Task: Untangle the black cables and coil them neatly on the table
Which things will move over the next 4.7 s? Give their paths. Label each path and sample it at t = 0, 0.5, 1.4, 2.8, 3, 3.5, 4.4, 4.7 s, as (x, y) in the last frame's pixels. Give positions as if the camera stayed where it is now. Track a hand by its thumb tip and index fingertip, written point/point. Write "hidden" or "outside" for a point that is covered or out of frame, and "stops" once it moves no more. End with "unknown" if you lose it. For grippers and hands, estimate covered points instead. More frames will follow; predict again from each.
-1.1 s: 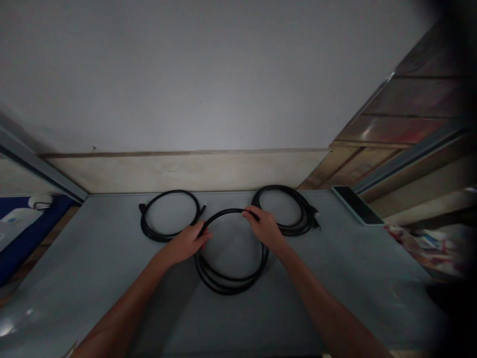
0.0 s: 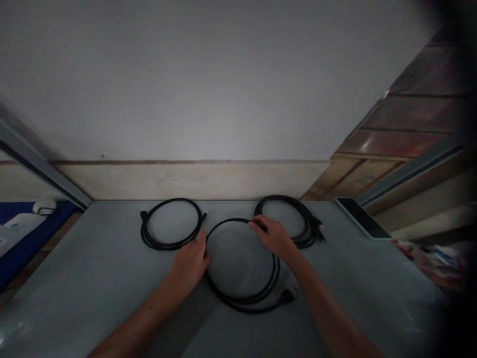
black cable: (242, 264) (221, 245) (181, 217) (171, 225) stops
black cable: (286, 221) (286, 221) (286, 221) (286, 224) (287, 225) (266, 237) (268, 231) (270, 232)
left hand: (207, 252)/(208, 240) (197, 223)/(191, 219) (155, 206)/(155, 204) (174, 214)/(176, 204) (207, 241)/(215, 234) (237, 234)/(240, 238) (238, 240)/(239, 235) (239, 241)/(239, 238)
right hand: (249, 223)/(249, 227) (249, 238)/(247, 242) (211, 205)/(207, 213) (262, 225)/(263, 219) (264, 216)/(265, 217) (238, 248)/(233, 242) (298, 198)/(297, 194) (293, 202)/(293, 204)

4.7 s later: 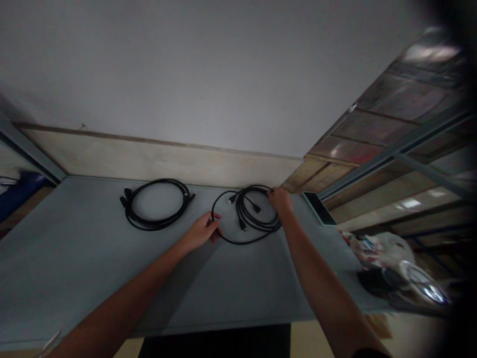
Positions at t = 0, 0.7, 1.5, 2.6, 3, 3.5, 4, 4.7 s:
black cable: (247, 214) (250, 213) (213, 228) (208, 235) (207, 232) (207, 235) (205, 235) (193, 248)
left hand: (220, 220)/(221, 218) (207, 201)/(208, 201) (192, 206)/(189, 208) (187, 202)/(188, 200) (182, 198)/(184, 199) (186, 201)/(187, 202) (184, 199)/(186, 196) (180, 214)/(180, 212)
right hand: (269, 192)/(270, 194) (279, 186)/(274, 189) (235, 199)/(230, 207) (220, 208)/(215, 209) (236, 204)/(234, 209) (247, 210)/(244, 206) (220, 210)/(215, 208) (251, 218)/(245, 215)

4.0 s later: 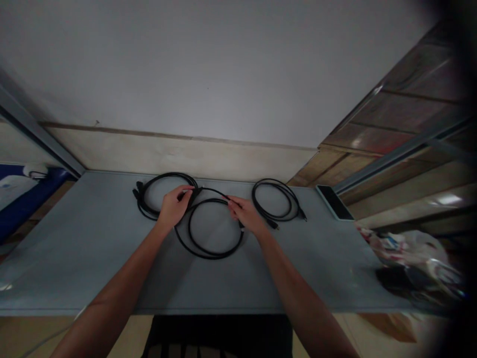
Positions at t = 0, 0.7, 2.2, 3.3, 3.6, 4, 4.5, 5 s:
black cable: (212, 225) (200, 237) (190, 244) (203, 235) (205, 236) (218, 243) (223, 245) (223, 233)
left hand: (192, 191)/(194, 189) (188, 205)/(189, 204) (184, 203)/(184, 201) (197, 201)/(200, 198) (199, 202)/(202, 200) (207, 200)/(210, 198) (215, 206)/(218, 203) (211, 204)/(214, 201)
right hand: (228, 202)/(223, 200) (260, 210)/(254, 208) (235, 212)/(224, 211) (257, 187)/(257, 194) (251, 189)/(248, 194) (224, 202)/(219, 201) (224, 204)/(220, 208) (252, 191)/(251, 196)

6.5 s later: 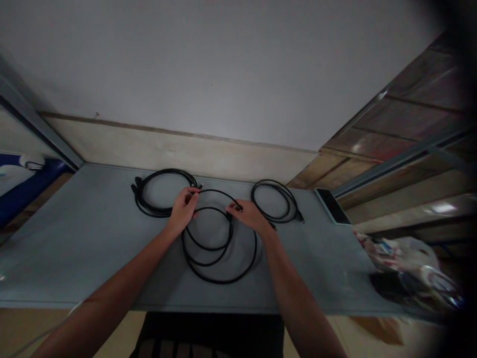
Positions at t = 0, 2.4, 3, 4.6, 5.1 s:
black cable: (218, 236) (213, 245) (221, 240) (226, 253) (224, 258)
right hand: (226, 208)/(228, 210) (228, 203)/(222, 202) (241, 197)/(236, 198) unknown

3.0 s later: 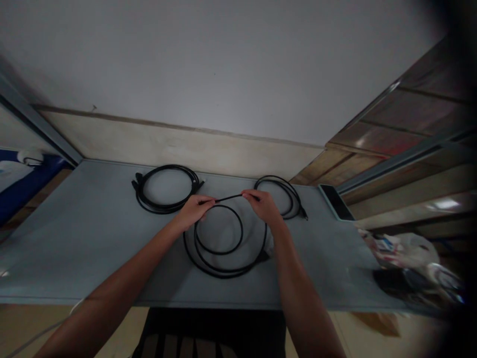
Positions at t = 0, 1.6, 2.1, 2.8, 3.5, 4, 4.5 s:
black cable: (224, 237) (229, 250) (227, 255) (231, 257) (229, 253) (229, 251) (230, 244)
left hand: (216, 202)/(219, 202) (218, 213)/(221, 213) (213, 208)/(216, 209) (215, 207)/(217, 210) (213, 202)/(215, 206) (215, 200)/(218, 201) unknown

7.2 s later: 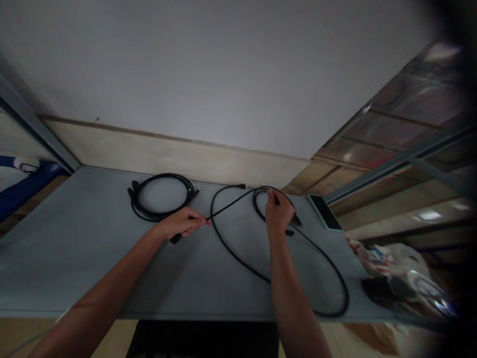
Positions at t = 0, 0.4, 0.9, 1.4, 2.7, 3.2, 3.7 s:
black cable: (265, 242) (263, 241) (261, 237) (264, 240) (242, 217) (235, 223) (233, 224)
left hand: (206, 222)/(208, 228) (208, 240)/(209, 245) (188, 202)/(186, 201) (194, 225)/(189, 228) (160, 178)/(153, 194) (177, 188)/(179, 208) (176, 188)/(180, 207)
right hand: (271, 191)/(269, 191) (238, 202)/(237, 199) (239, 202)/(236, 203) (242, 198)/(243, 209) (248, 197)/(244, 202) (216, 219)/(213, 210) (213, 223)/(216, 225)

